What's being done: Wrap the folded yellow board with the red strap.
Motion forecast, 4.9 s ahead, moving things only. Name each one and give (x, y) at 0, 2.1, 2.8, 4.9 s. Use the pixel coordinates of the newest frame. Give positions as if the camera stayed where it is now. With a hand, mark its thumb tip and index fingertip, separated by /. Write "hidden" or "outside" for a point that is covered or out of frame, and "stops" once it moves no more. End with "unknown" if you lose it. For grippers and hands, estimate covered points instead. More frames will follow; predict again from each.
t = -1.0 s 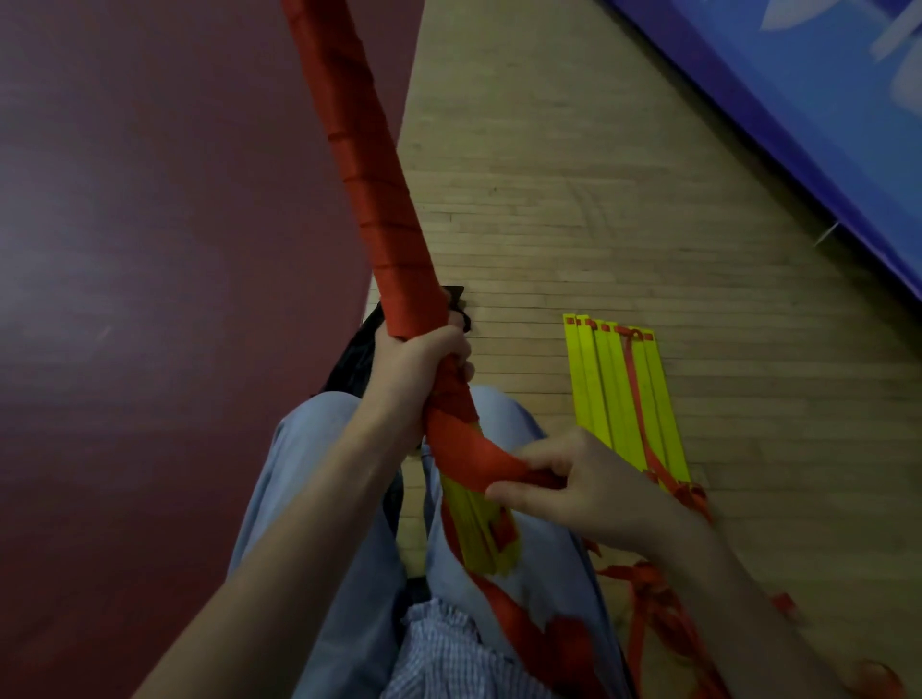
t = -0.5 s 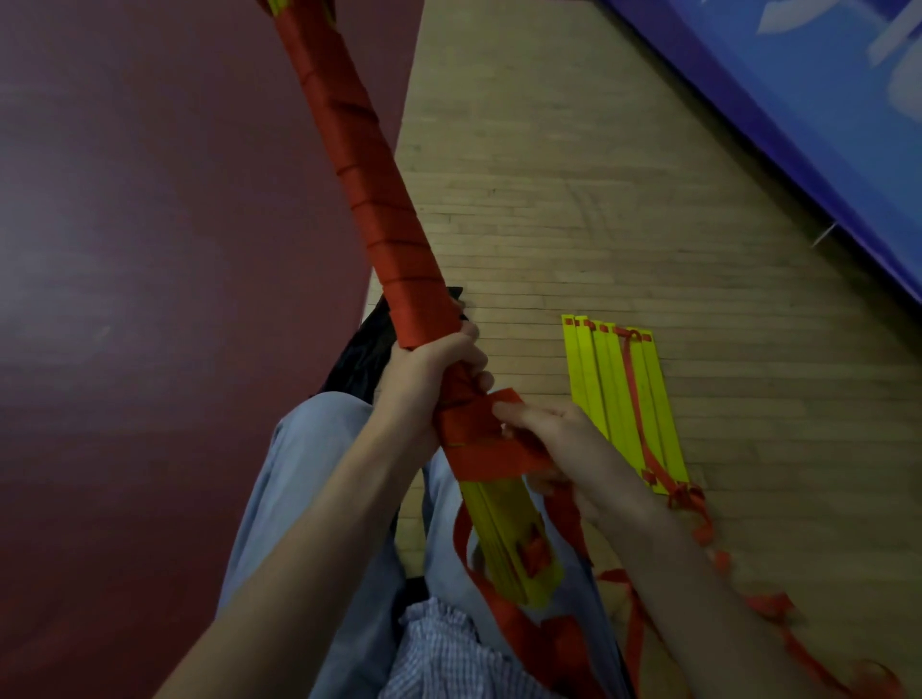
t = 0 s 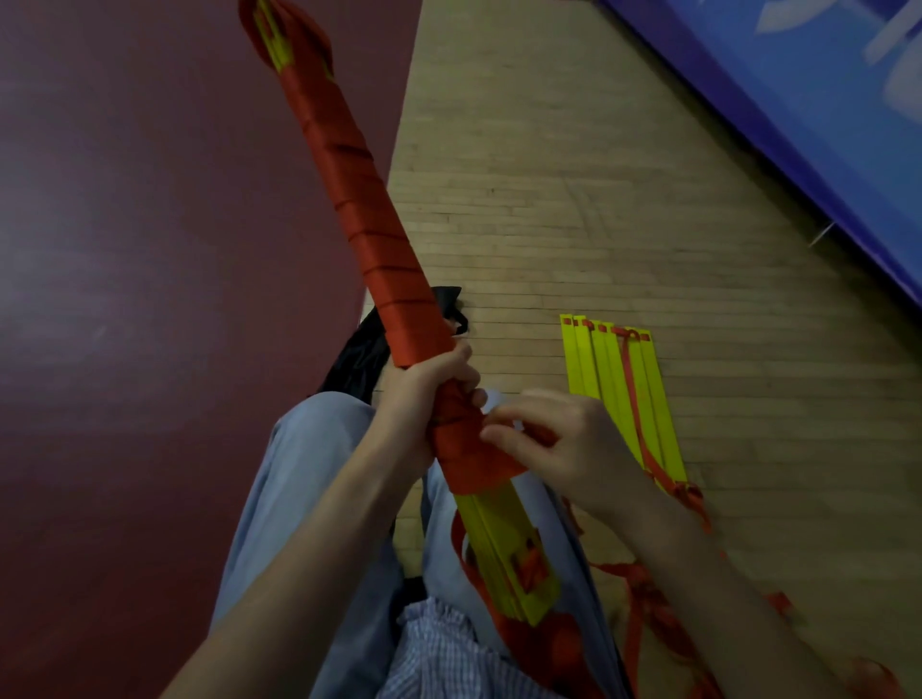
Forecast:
folded yellow slat board with red strap: (403, 295) (472, 268) (425, 282) (443, 303)
left hand: (481, 364)/(465, 347) (497, 347)/(515, 336) (474, 351)/(477, 327) (496, 360)/(538, 343)
right hand: (474, 432)/(475, 423) (440, 444)/(452, 469) (451, 452)/(426, 458) (431, 464)/(451, 486)

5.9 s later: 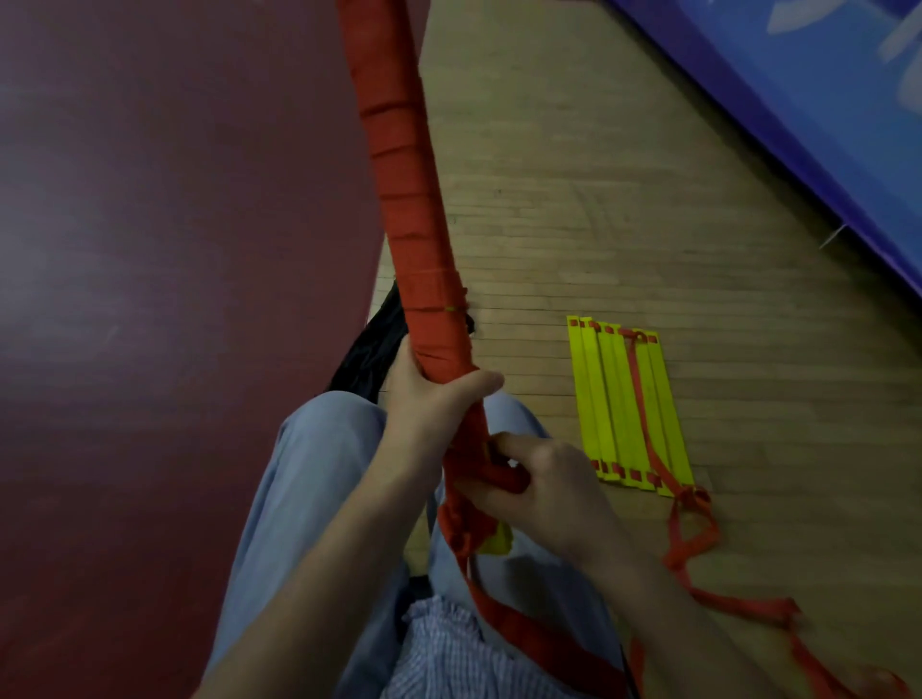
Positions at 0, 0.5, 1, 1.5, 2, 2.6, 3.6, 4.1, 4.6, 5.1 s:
folded yellow slat board with red strap: (429, 281) (445, 280) (434, 274) (420, 292) (461, 288) (474, 275) (452, 283) (455, 273) (450, 286) (430, 260)
left hand: (504, 371)/(468, 339) (510, 383)/(475, 348) (509, 394)/(488, 330) (529, 383)/(501, 316) (544, 380)/(521, 324) (531, 399)/(540, 295) (519, 376)/(487, 348) (518, 413)/(518, 316) (504, 394)/(498, 363) (534, 332)/(499, 295)
right hand: (447, 482)/(467, 472) (472, 454)/(535, 468) (489, 472)/(525, 449) (450, 472)/(474, 475) (474, 505)/(459, 491) (523, 531)/(467, 479) (440, 473)/(480, 485) (442, 500)/(442, 467) (468, 504)/(454, 477) (448, 482)/(459, 453)

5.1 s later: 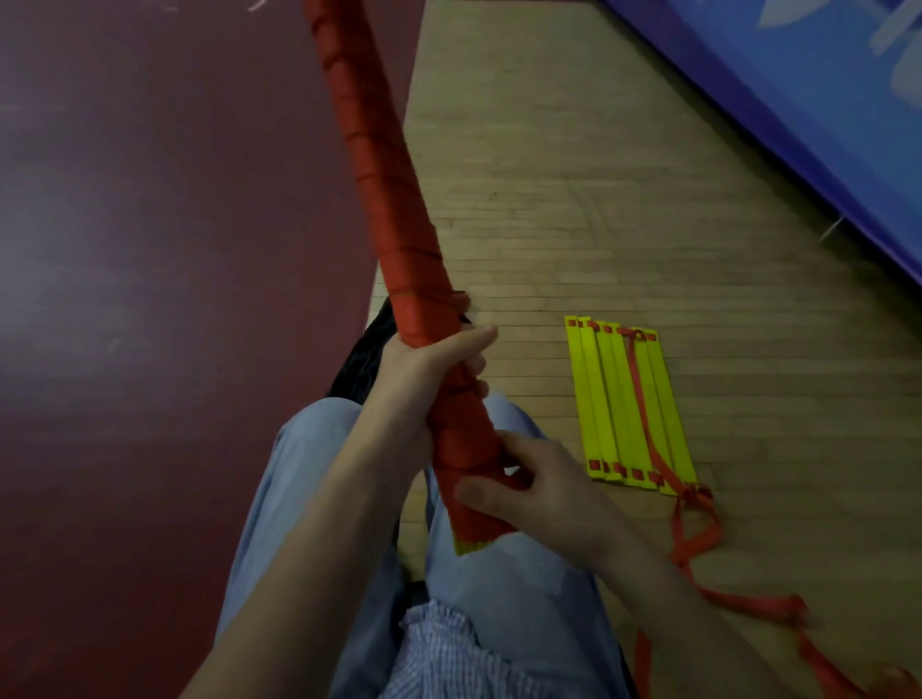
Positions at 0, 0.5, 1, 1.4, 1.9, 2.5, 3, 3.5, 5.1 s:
folded yellow slat board with red strap: (412, 267) (409, 280) (406, 269) (412, 293) (403, 292) (453, 338) (442, 274) (448, 257) hidden
left hand: (517, 336)/(483, 299) (477, 335)/(469, 337) (456, 357)/(470, 282) (473, 375)/(476, 336) (476, 395)/(472, 320) (500, 388)/(477, 369) unknown
right hand: (434, 487)/(445, 458) (440, 481)/(453, 471) (457, 512)/(412, 470) (408, 520)/(503, 514) (461, 515)/(515, 490) (426, 497)/(430, 499) (476, 508)/(436, 466) (423, 486)/(440, 467) unknown

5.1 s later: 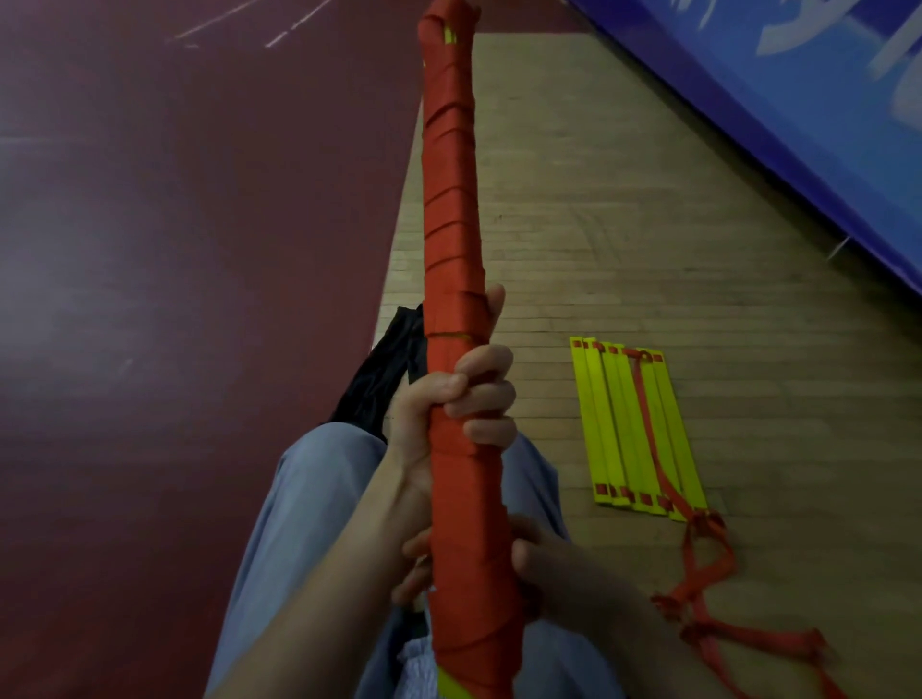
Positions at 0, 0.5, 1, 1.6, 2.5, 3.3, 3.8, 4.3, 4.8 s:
folded yellow slat board with red strap: hidden (479, 319) (437, 304) (471, 301) (398, 344) (390, 386) (378, 422) (381, 402) (418, 419)

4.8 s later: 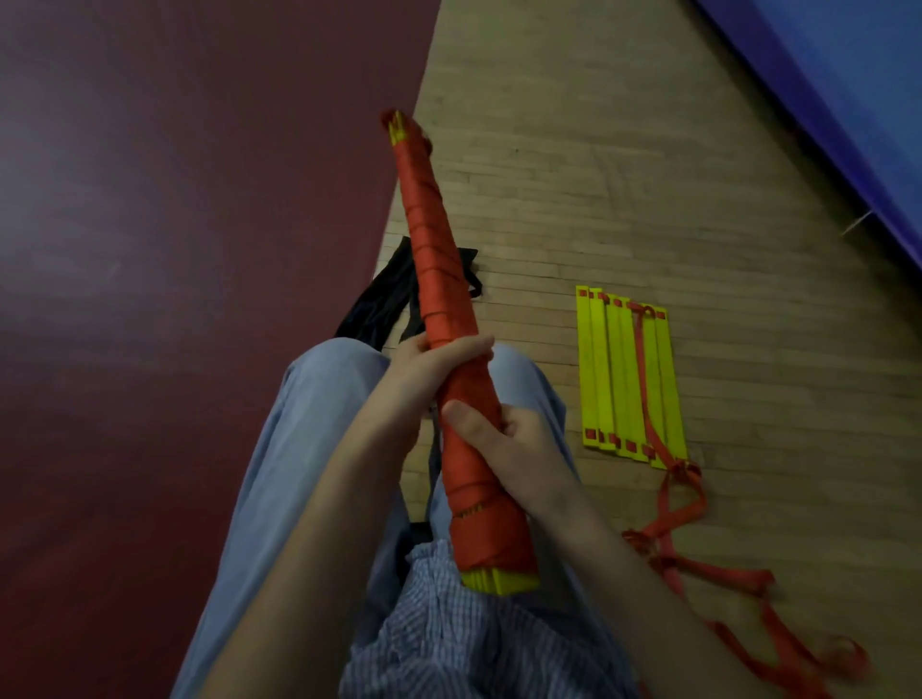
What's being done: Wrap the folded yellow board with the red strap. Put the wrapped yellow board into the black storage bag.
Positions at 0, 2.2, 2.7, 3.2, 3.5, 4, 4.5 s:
folded yellow slat board with red strap: (452, 329) hidden (520, 264) (438, 298) (408, 338) (434, 353) (450, 373)

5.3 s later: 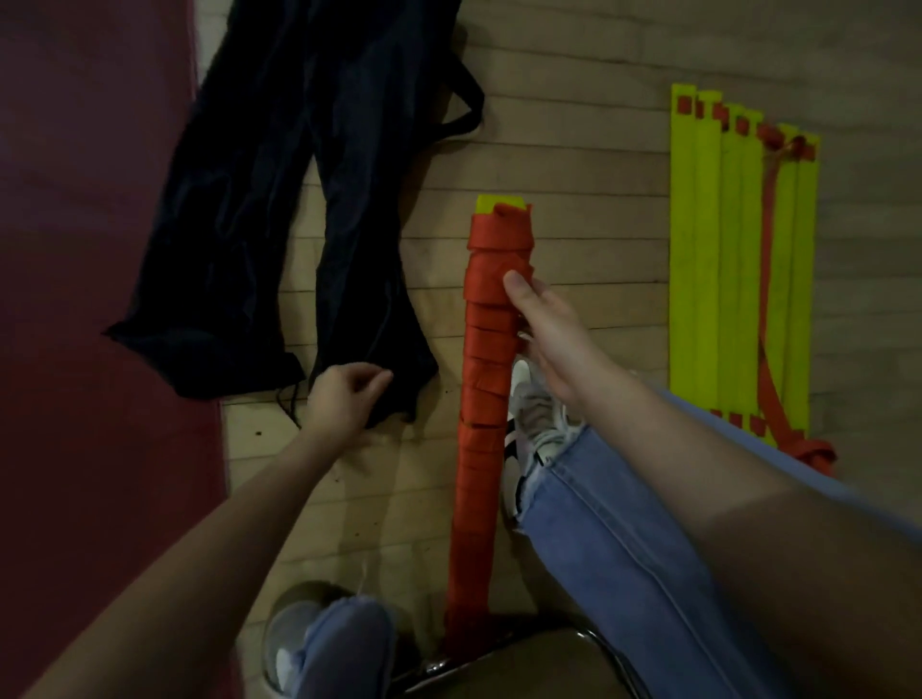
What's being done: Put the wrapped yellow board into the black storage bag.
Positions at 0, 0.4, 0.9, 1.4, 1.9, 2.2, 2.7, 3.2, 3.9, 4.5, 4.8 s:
folded yellow slat board with red strap: (483, 425) (487, 477) outside hidden hidden hidden hidden hidden hidden hidden hidden
left hand: (384, 360)/(386, 362) (344, 195)/(371, 224) unknown
right hand: (502, 274)/(488, 274) (467, 277)/(458, 269) unknown

